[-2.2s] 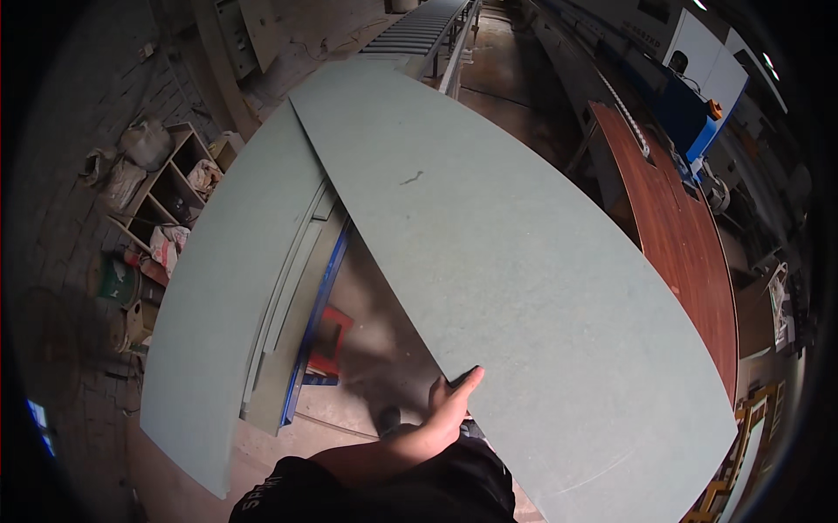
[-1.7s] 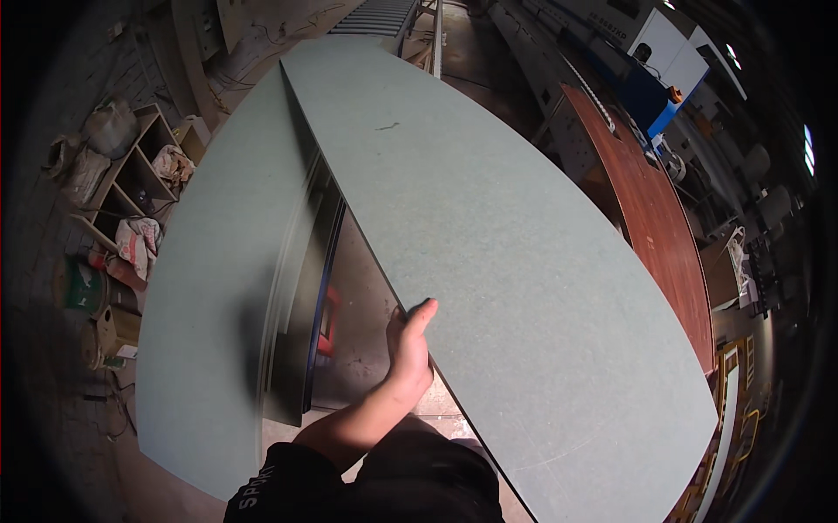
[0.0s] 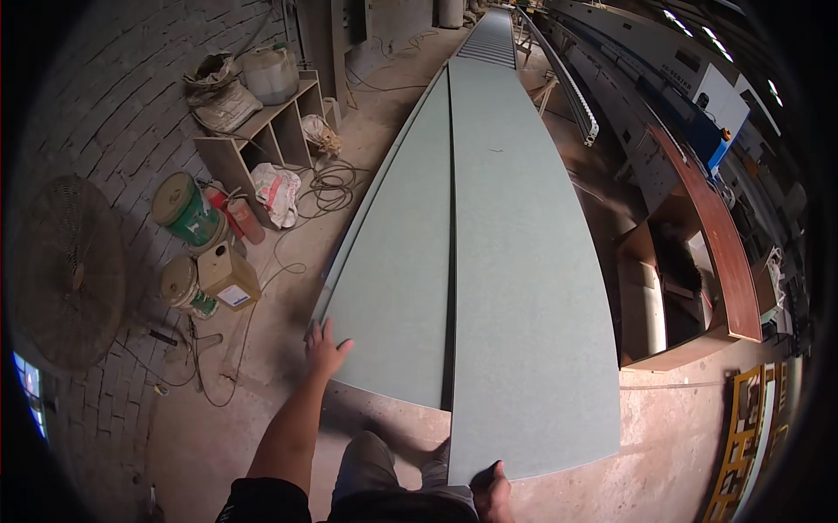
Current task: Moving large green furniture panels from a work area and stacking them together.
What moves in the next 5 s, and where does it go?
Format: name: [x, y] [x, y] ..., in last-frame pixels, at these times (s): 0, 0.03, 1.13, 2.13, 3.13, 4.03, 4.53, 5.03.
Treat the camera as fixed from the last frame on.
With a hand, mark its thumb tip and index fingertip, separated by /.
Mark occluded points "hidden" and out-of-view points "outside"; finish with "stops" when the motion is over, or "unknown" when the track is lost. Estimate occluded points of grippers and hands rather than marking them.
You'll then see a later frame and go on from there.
large green furniture panel: [526, 268] [531, 269] [468, 255] [464, 256] [444, 243] [441, 263] [443, 232] [444, 231]
left hand: [351, 340]/[332, 318] [351, 343]/[331, 319] [327, 335]/[329, 337] [326, 346]/[326, 343] [309, 353]/[294, 352] [299, 388]/[302, 400] [311, 345]/[298, 340] [324, 346]/[311, 352]
right hand: [502, 464]/[487, 461] [496, 465]/[482, 462] [380, 398]/[371, 397] [342, 396]/[337, 404] [502, 396]/[506, 414] [502, 423]/[507, 442] [501, 384]/[521, 384] [488, 385]/[499, 380]

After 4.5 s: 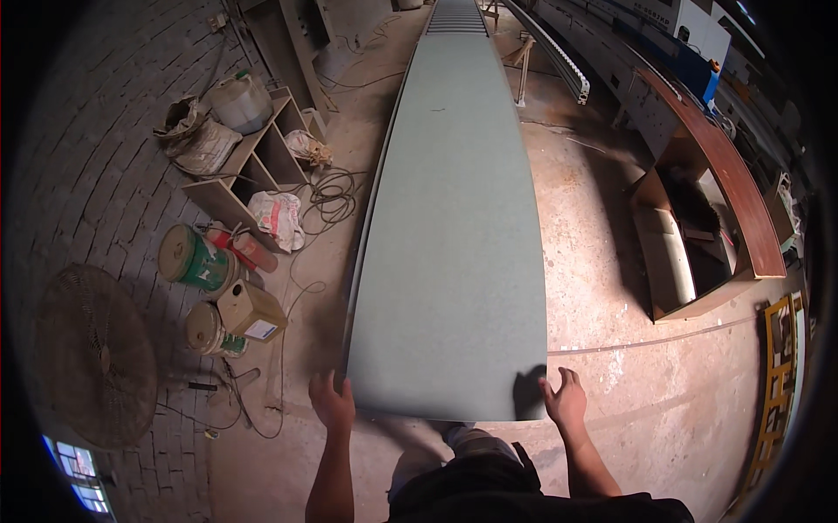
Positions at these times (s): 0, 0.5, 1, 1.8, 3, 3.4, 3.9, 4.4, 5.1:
large green furniture panel: [454, 225] [455, 224] [457, 222] [455, 228] [424, 187] stops
left hand: [348, 378]/[334, 376] [361, 373]/[350, 380] [364, 366]/[350, 366] [394, 370]/[382, 342] [518, 400]/[519, 366] [530, 363]/[514, 337] [586, 338]/[572, 333] [614, 388]/[601, 393] [618, 353]/[613, 350]
right hand: [542, 379]/[562, 373] [530, 379]/[539, 370] [530, 374]/[539, 366] [547, 386]/[550, 388] [608, 474]/[602, 473] [639, 445]/[632, 447] [667, 384]/[663, 385] [713, 287]/[708, 289] [738, 255]/[747, 246]

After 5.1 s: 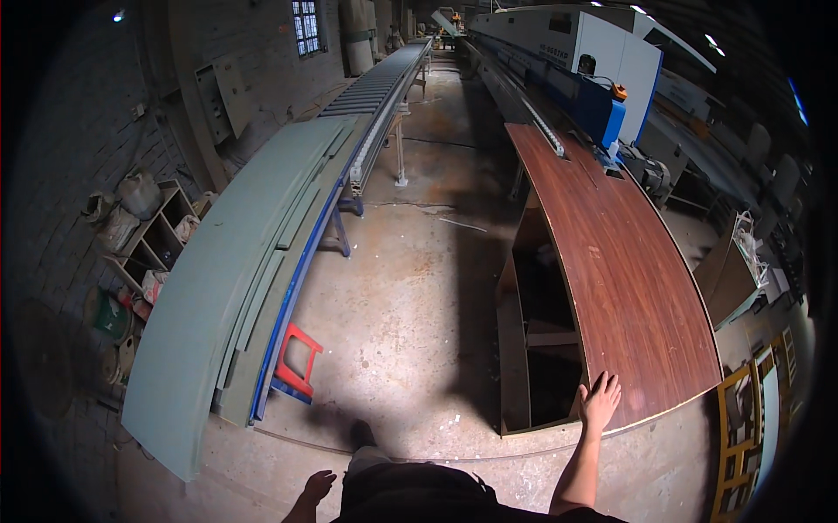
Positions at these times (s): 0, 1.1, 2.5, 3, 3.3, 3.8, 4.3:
large green furniture panel: [223, 268] [223, 268] [223, 268] [223, 268] [223, 268] [223, 268] [197, 318]
left hand: [335, 480]/[336, 475] [341, 490]/[340, 488] [327, 502]/[324, 498] outside outside [150, 463]/[162, 467] [133, 405]/[139, 406]
right hand: [584, 390]/[609, 373] [589, 390]/[610, 371] [586, 399]/[606, 379] [357, 456]/[373, 437] [249, 466]/[262, 458] [208, 444]/[217, 447] [212, 448]/[218, 445]

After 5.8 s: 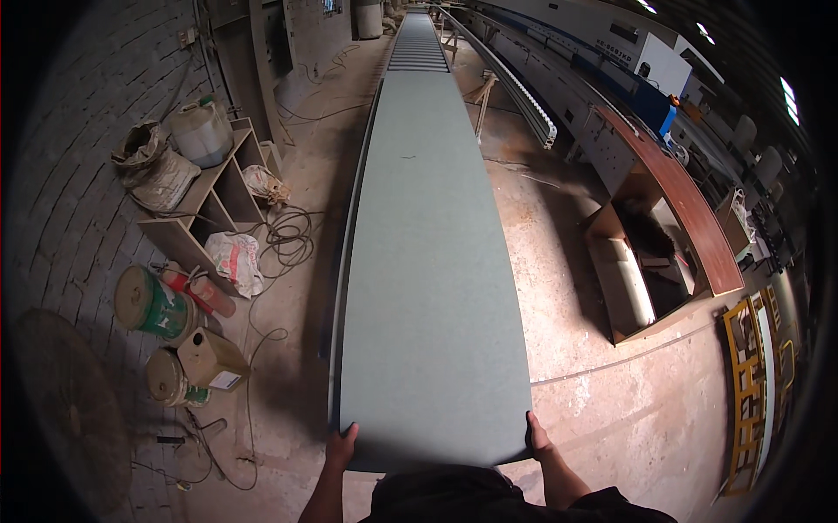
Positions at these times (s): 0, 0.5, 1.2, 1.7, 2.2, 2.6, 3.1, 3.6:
left hand: [355, 427]/[346, 426] [353, 427]/[333, 424] [376, 422]/[351, 400] [409, 431]/[394, 403] [414, 430]/[400, 400] [465, 429]/[463, 400] [490, 395]/[468, 378] [484, 378]/[466, 361]
right hand: [530, 412]/[515, 413] [531, 411]/[518, 410] [517, 409]/[535, 394] [479, 424]/[496, 402] [524, 451]/[539, 440] [547, 521]/outside [582, 518]/[570, 519] outside

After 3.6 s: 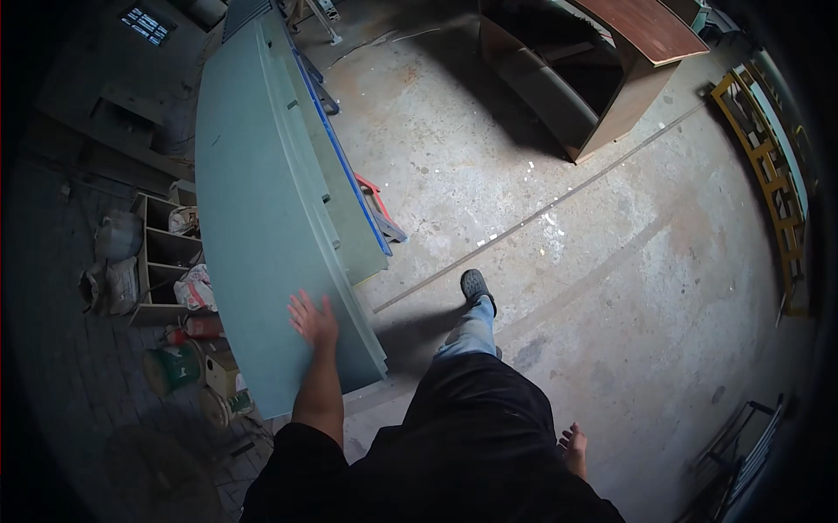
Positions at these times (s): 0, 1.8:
left hand: [324, 301]/[299, 294] [499, 224]/[496, 227]
right hand: [577, 421]/[572, 424] [616, 42]/[622, 25]

